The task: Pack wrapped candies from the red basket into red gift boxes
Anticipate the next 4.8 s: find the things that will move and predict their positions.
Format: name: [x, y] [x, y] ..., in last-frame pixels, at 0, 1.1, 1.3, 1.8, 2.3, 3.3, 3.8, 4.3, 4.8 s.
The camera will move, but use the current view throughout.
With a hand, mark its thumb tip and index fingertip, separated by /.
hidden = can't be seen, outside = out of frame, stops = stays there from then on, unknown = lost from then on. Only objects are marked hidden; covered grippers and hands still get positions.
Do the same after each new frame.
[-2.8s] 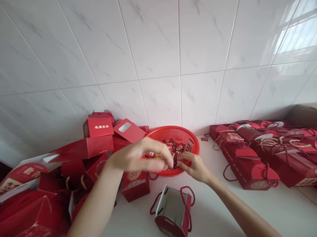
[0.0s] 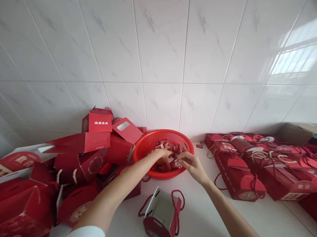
right hand: [179, 160]/[177, 161] [176, 153]/[175, 153] [173, 148]/[173, 148] [177, 145]/[177, 144] [180, 145]/[179, 141] [177, 142]/[179, 146] [181, 140]/[183, 141] [181, 140]/[182, 140] [183, 138]/[184, 138]

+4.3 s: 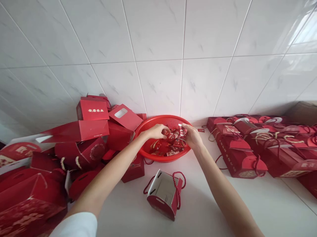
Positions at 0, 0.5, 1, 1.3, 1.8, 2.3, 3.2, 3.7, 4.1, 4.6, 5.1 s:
bunch of red wrapped candies: [182, 131] [183, 131] [184, 130] [183, 130] [183, 130] [183, 130] [183, 128] [187, 127] stops
left hand: [168, 138]/[172, 135] [171, 152]/[179, 145] [164, 136]/[167, 134] [160, 135]/[166, 128] [163, 148]/[170, 140] [169, 138]/[172, 129] [169, 128]/[176, 122] [176, 127]/[181, 124] [166, 144]/[170, 136] [160, 131]/[164, 122] [169, 144]/[171, 143]
right hand: [181, 124]/[182, 125] [184, 123]/[185, 123] [182, 125]/[184, 124] [182, 124]/[184, 124] [182, 127]/[185, 125] [181, 127]/[185, 126] [181, 126]/[184, 124] [186, 125]/[190, 123] stops

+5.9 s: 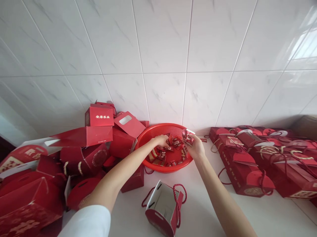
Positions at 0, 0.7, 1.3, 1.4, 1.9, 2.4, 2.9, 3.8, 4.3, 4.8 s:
bunch of red wrapped candies: [188, 137] [187, 137] [192, 133] [191, 133] [192, 134] [193, 132] [195, 132] [194, 132] [196, 135] [199, 133]
left hand: [168, 150]/[168, 145] [173, 133]/[180, 131] [166, 168]/[172, 160] [168, 161]/[174, 152] [167, 150]/[171, 151] [176, 158]/[179, 159] [166, 161]/[165, 162] [163, 165]/[166, 158] [164, 155]/[164, 151] [182, 156]/[181, 153]
right hand: [187, 136]/[189, 134] [186, 135]/[189, 133] [193, 132]/[196, 131] [192, 132]/[195, 131] [192, 133]/[195, 132] [194, 132]/[198, 131] [195, 131]/[199, 130] [194, 132]/[197, 130] [198, 133]/[200, 131] [200, 132]/[202, 131]

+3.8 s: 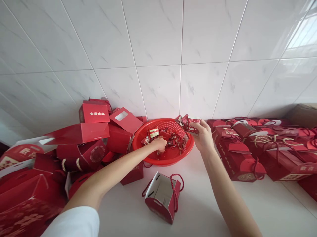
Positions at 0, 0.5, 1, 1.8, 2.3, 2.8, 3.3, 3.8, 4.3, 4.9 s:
small red gift box with rope handles: [162, 197] [162, 197] [162, 197] [164, 197] [172, 191] [172, 192] [171, 193] [176, 194] stops
bunch of red wrapped candies: [188, 124] [190, 126] [192, 123] [179, 148] [168, 180] [165, 204] [165, 204] hidden hidden hidden
left hand: [161, 157]/[164, 151] [161, 148]/[161, 144] [179, 148]/[178, 145] [158, 190]/[155, 189] [164, 199]/[165, 174] unknown
right hand: [189, 124]/[193, 122] [192, 124]/[195, 122] [194, 123]/[197, 122] [181, 148]/[182, 142] [173, 180]/[168, 184] [171, 184]/[164, 179] [178, 183]/[164, 172] [181, 186]/[172, 163] [187, 181]/[183, 179] [196, 182]/[200, 186]

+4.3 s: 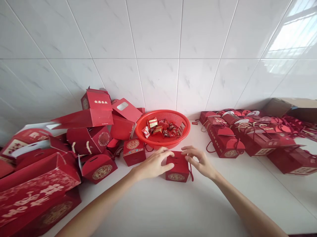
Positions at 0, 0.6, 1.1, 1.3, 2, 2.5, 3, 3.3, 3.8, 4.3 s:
small red gift box with rope handles: [177, 167] [178, 166] [182, 160] [185, 156] [194, 161] [221, 164] [273, 157] stops
left hand: [173, 165]/[174, 158] [174, 163]/[173, 159] [189, 139]/[191, 127] [198, 142]/[198, 125] [189, 157]/[188, 152] [188, 169]/[190, 162] [187, 170]/[190, 172] stops
right hand: [185, 155]/[181, 156] [193, 151]/[196, 156] [182, 143]/[183, 145] [181, 140]/[183, 142] [191, 151]/[197, 151] [231, 145]/[235, 147] [283, 138]/[290, 144] [267, 148]/[281, 144] [266, 153]/[276, 145] [194, 145]/[195, 136]

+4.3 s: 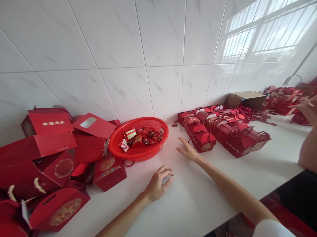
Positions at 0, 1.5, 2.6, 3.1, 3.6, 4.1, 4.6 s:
small red gift box with gold emblem: [109, 173] [109, 173] [125, 198] [151, 182] [153, 182] [157, 179] [155, 176]
left hand: [172, 177]/[174, 177] [173, 183]/[176, 180] [110, 219]/[127, 167] [148, 196]/[151, 164] [147, 191]/[154, 168] [157, 211]/[153, 202] [154, 193]/[150, 175]
right hand: [175, 148]/[175, 138] [175, 126]/[176, 122] [136, 175]/[137, 175] [156, 174]/[146, 165] [163, 178]/[149, 177] [166, 174]/[155, 156] [165, 172]/[155, 156]

